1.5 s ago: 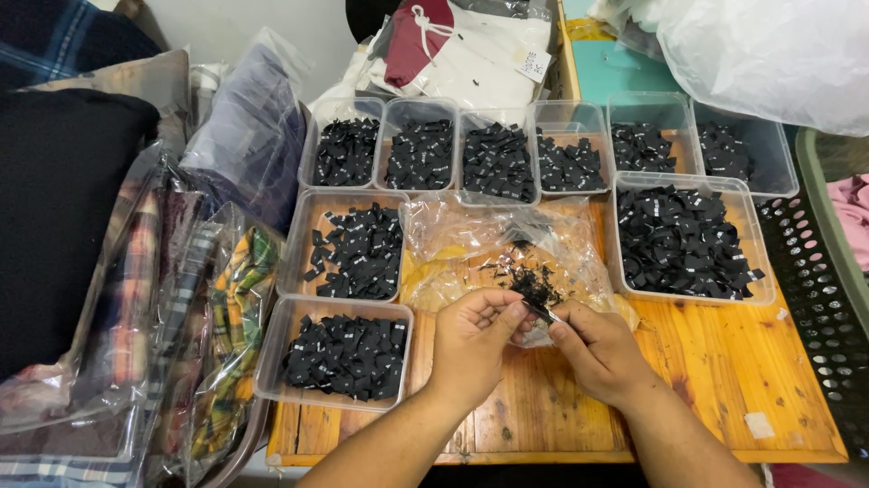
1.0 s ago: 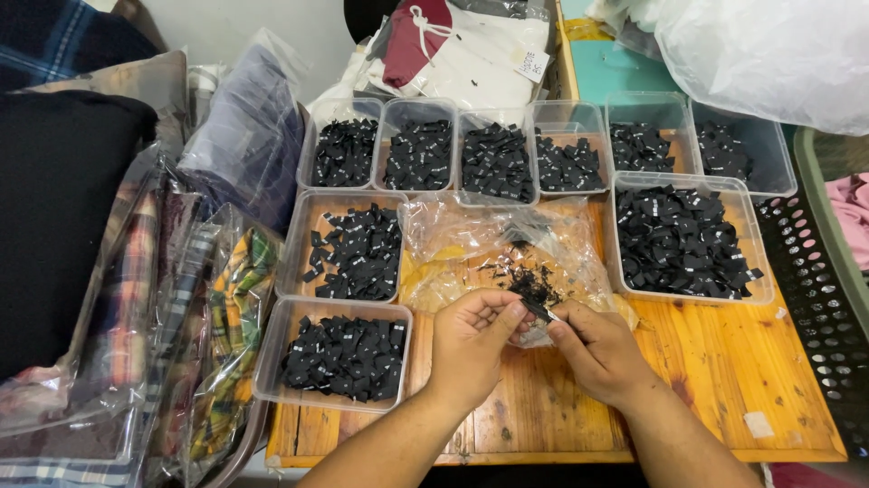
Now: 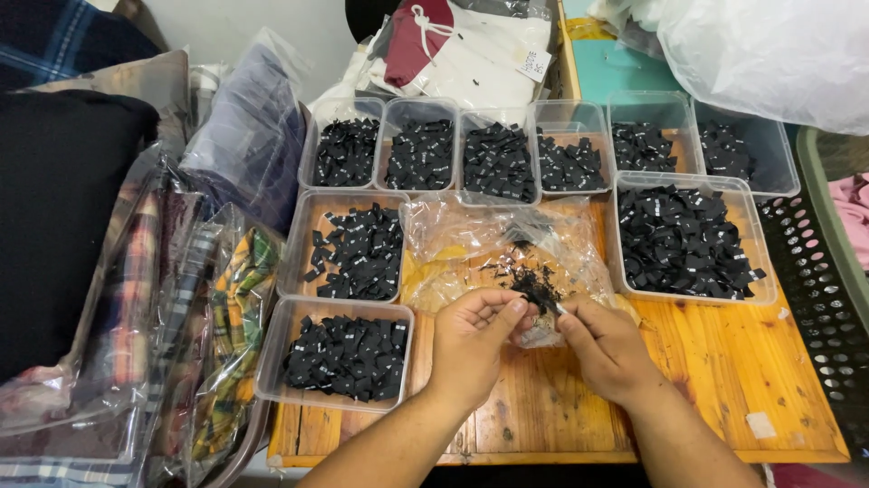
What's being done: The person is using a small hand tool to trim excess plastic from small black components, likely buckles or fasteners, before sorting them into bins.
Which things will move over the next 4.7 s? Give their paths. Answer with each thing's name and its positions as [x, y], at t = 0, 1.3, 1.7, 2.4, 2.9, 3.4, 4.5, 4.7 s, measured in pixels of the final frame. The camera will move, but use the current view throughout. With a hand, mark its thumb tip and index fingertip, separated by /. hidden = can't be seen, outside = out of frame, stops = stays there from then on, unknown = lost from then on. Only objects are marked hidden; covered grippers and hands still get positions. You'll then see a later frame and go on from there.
small thread snips: [558, 310] [579, 296] [580, 299] [738, 251] [682, 252] [716, 237] [650, 297] [635, 307]
small black label: [531, 304] [490, 171] hidden hidden hidden hidden hidden hidden
small black label: hidden hidden hidden hidden hidden [686, 244] [585, 344] [594, 330]
left hand: [521, 304]/[526, 293] [482, 175]/[490, 170] [468, 169]/[478, 155] [598, 373]/[599, 349] [565, 335]/[575, 321] [514, 297]/[526, 280] [580, 334]/[577, 331] [584, 316]/[579, 320]
right hand: [567, 317]/[562, 334] [588, 311]/[570, 323] [591, 311]/[571, 321] [709, 257]/[709, 241] [676, 270]/[685, 262] [694, 238]/[693, 249] [639, 316]/[649, 287] [629, 327]/[634, 305]

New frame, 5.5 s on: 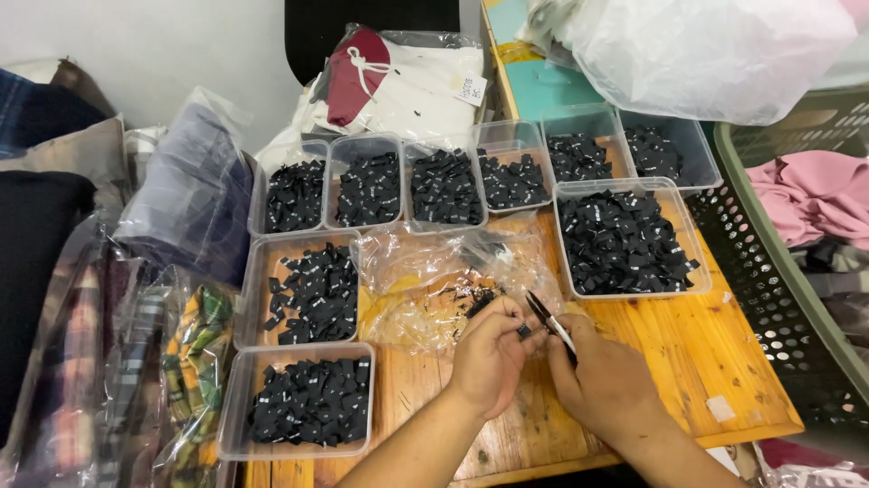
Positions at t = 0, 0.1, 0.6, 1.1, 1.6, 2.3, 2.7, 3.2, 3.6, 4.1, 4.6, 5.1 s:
small thread snips: [554, 325] [562, 319] [555, 312] [538, 328] [533, 330] [524, 332] [538, 340] [534, 376] [541, 351] [529, 356] [598, 366] [652, 396]
small black label: [524, 331] [524, 331] [519, 324] [512, 321] [492, 335] [482, 335] [459, 346] [464, 373] [461, 373] [462, 362] [461, 362] hidden
left hand: [518, 320]/[514, 329] [516, 320]/[513, 331] [511, 315]/[500, 328] [502, 311]/[499, 322] [484, 334]/[492, 337] [472, 328]/[472, 336] [449, 340]/[447, 347] [456, 367]/[457, 371] [454, 362]/[453, 373] [452, 352]/[454, 357] [450, 356]/[452, 361] [481, 467]/[482, 457]
right hand: [556, 342]/[560, 325] [563, 334]/[567, 316] [557, 328]/[558, 305] [545, 349]/[540, 318] [538, 351]/[531, 320] [531, 353]/[528, 321] [540, 350]/[537, 325] [545, 391]/[546, 367] [547, 370]/[549, 346] [541, 375]/[541, 355] [615, 376]/[613, 367] [640, 389]/[640, 344]

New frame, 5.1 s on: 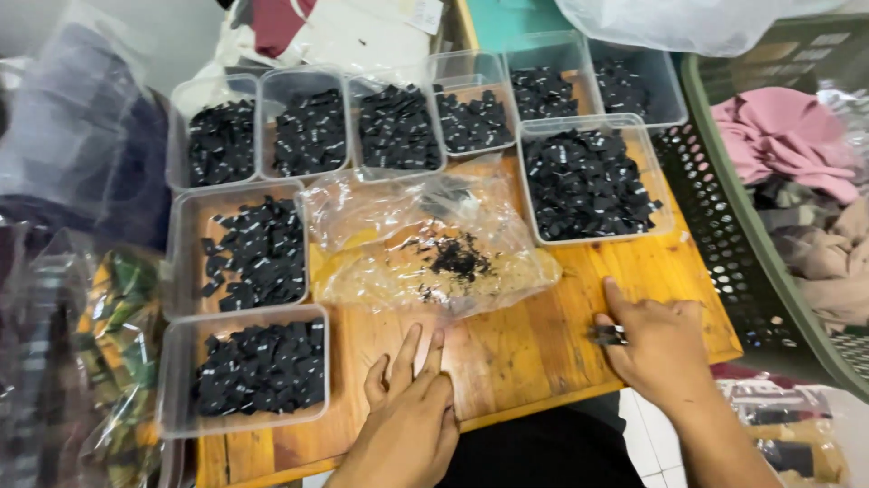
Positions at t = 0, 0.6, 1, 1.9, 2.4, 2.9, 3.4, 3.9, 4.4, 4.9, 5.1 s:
small thread snips: [608, 335] [641, 297] [562, 358] [486, 390] [492, 413] [468, 395] [465, 419] [473, 420] [482, 304] [465, 307] [472, 300]
left hand: [445, 418]/[445, 408] [472, 406]/[462, 411] [449, 400]/[439, 401] [430, 413]/[420, 414] [420, 415]/[409, 416] [405, 410]/[396, 415] [395, 411]/[390, 417] [395, 410]/[391, 418] [446, 337]/[443, 339] [442, 350]/[437, 357] [440, 351]/[432, 363]
right hand: [597, 329]/[597, 286] [637, 283]/[651, 243] [560, 353]/[563, 292] [478, 384]/[462, 328] [469, 403]/[477, 341] [480, 390]/[452, 326] [458, 409]/[434, 353] [481, 411]/[433, 365] [463, 271]/[474, 273] [474, 312]/[453, 250] [476, 306]/[461, 274]

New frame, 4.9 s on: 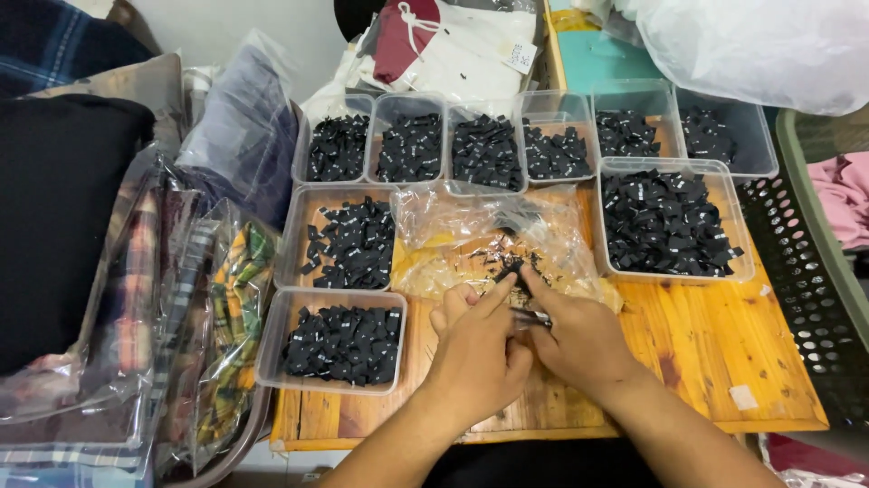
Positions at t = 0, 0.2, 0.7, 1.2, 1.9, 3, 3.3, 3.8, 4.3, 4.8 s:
small thread snips: [532, 319] [540, 313] [526, 338] [561, 327] [519, 316] [524, 303] [513, 319] [555, 325] [551, 313] [520, 304]
left hand: [510, 348]/[505, 354] [508, 350]/[498, 360] [482, 350]/[501, 334] [498, 363]/[500, 362] [502, 349]/[492, 360] [495, 360]/[494, 361] stops
right hand: [539, 325]/[528, 264] [543, 320]/[532, 287] [533, 350]/[524, 327] [548, 343]/[565, 317] [540, 325]/[543, 327] [542, 308]/[551, 313] [530, 320]/[536, 319] [577, 323]/[579, 321] [565, 326]/[565, 318] [528, 316]/[528, 311]

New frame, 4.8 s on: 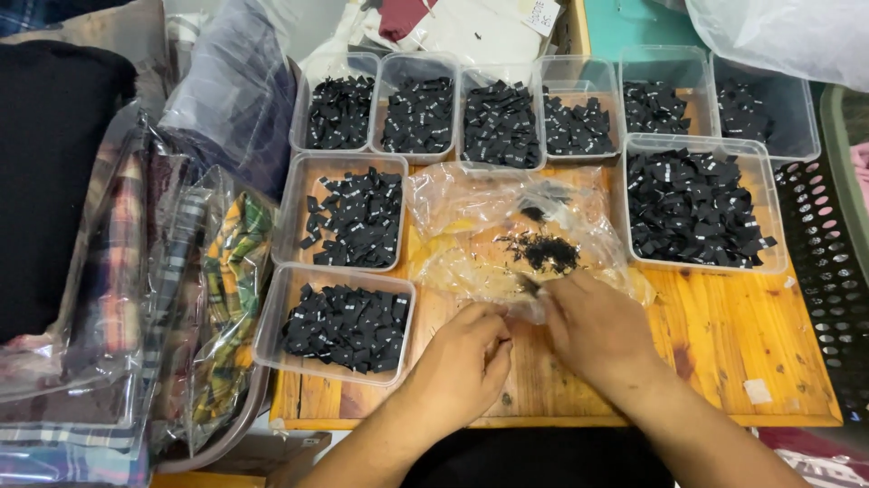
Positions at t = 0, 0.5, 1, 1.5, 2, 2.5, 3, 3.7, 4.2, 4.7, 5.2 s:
small thread snips: [532, 287] [535, 270] [539, 280] [558, 287] [580, 290] [583, 290] [579, 287] [570, 290] [561, 282] [556, 288] [552, 291]
small black label: hidden hidden hidden [510, 284] [529, 285] [536, 289] [529, 288] [536, 269] [536, 258] [533, 275] [530, 278]
left hand: [504, 344]/[502, 351] [500, 343]/[490, 359] [511, 313]/[513, 306] [518, 290]/[504, 271] [523, 290]/[525, 276] [530, 296]/[532, 284] [523, 294]/[527, 284] [529, 274]/[532, 267] [529, 262]/[532, 255] [526, 282]/[531, 275] [525, 285]/[530, 274]
right hand: [540, 301]/[540, 295] [542, 296]/[550, 302] [553, 289]/[542, 263] [540, 300]/[562, 273] [549, 301]/[543, 288] [544, 299]/[545, 296] [566, 295]/[554, 276] [571, 305]/[566, 287] [570, 293]/[546, 295] [565, 295]/[545, 297] [561, 304]/[557, 288]

